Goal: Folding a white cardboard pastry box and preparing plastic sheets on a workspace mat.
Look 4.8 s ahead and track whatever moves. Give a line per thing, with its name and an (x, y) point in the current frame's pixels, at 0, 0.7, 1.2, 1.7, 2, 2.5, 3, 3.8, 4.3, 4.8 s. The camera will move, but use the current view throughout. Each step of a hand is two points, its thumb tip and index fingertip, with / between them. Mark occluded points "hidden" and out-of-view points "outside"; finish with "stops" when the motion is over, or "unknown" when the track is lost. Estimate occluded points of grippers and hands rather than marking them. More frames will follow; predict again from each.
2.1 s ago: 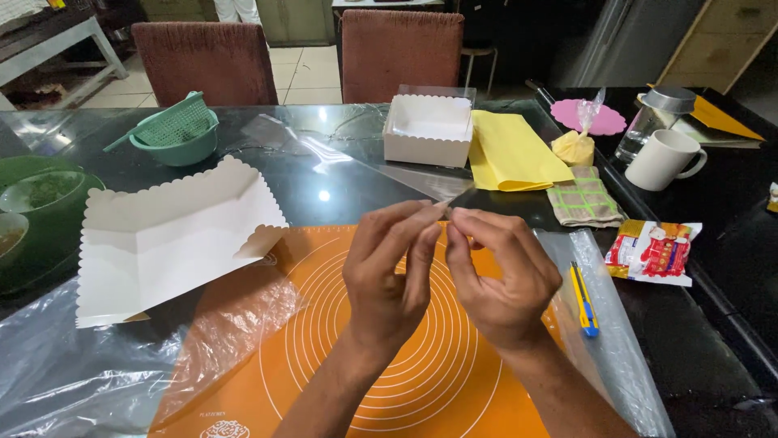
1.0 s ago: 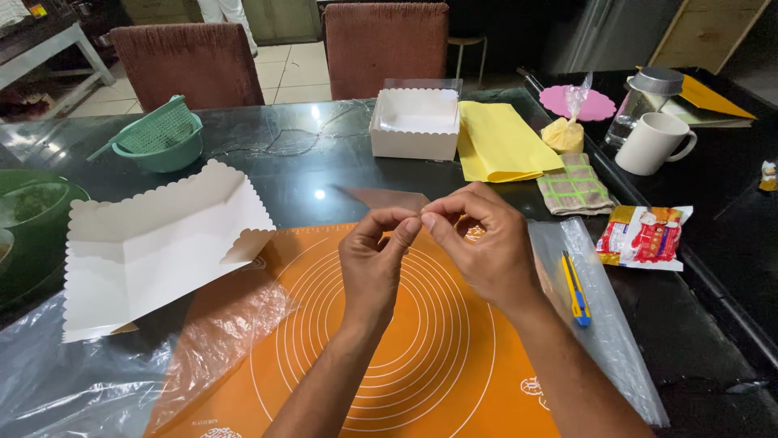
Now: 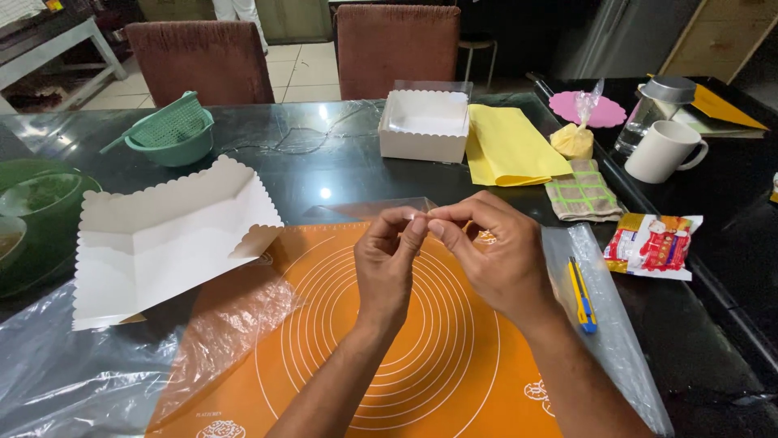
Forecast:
clear plastic sheet: (374, 211) (368, 203) (366, 188) (449, 166) (455, 133) (381, 229) (386, 279) (384, 269) (382, 261) (384, 252)
left hand: (420, 222)/(421, 222) (424, 223)/(429, 216) (381, 206)/(390, 201) (446, 265)/(457, 251) (465, 258)/(457, 220) (440, 299)/(439, 261) (440, 338)/(431, 336) (439, 325)/(430, 320) (425, 324)/(417, 323) (428, 325)/(424, 320)
right hand: (432, 225)/(436, 217) (432, 229)/(438, 219) (412, 246)/(420, 204) (537, 169)/(580, 115) (522, 183)/(531, 142) (451, 253)/(445, 256) (451, 323)/(450, 334) (443, 318)/(445, 328) (438, 322)/(442, 318) (436, 322)/(441, 321)

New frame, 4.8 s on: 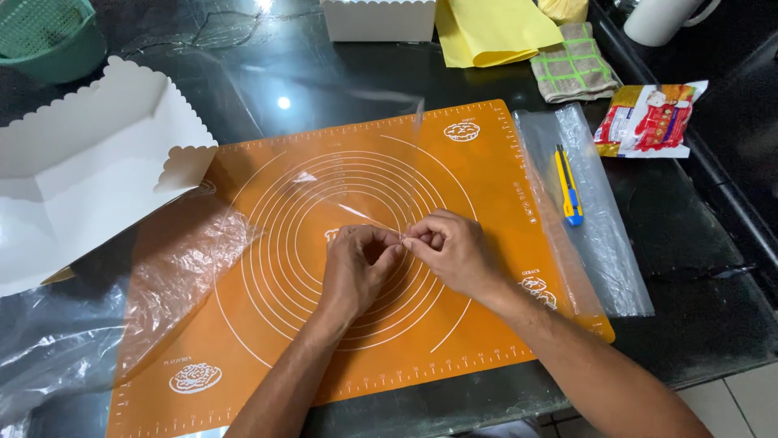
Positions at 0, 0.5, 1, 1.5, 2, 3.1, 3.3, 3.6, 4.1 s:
clear plastic sheet: (338, 170) (337, 174) (342, 171) (352, 152) (356, 155) (364, 159) stops
left hand: (398, 247)/(393, 243) (399, 248)/(393, 245) (411, 233)/(403, 228) (415, 225)/(415, 218) (406, 225)/(406, 221) (409, 231)/(404, 228) (409, 232)/(406, 229) (412, 231)/(407, 227) (406, 228)/(405, 226)
right hand: (407, 243)/(413, 241) (407, 244)/(411, 242) (417, 232)/(420, 226) (425, 226)/(428, 220) (421, 226)/(427, 218) (422, 229)/(425, 222) stops

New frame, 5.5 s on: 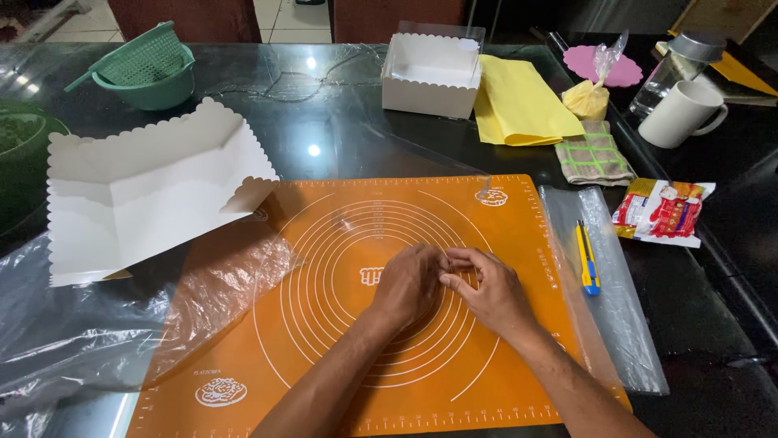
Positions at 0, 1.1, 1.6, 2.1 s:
clear plastic sheet: (407, 201) (422, 198) (406, 218) (410, 209)
left hand: (442, 271)/(439, 265) (443, 280)/(449, 262) (358, 252)/(365, 224) (449, 291)/(457, 274)
right hand: (443, 279)/(450, 250) (449, 174)/(488, 91) (469, 243)/(471, 213) (461, 268)/(459, 248)

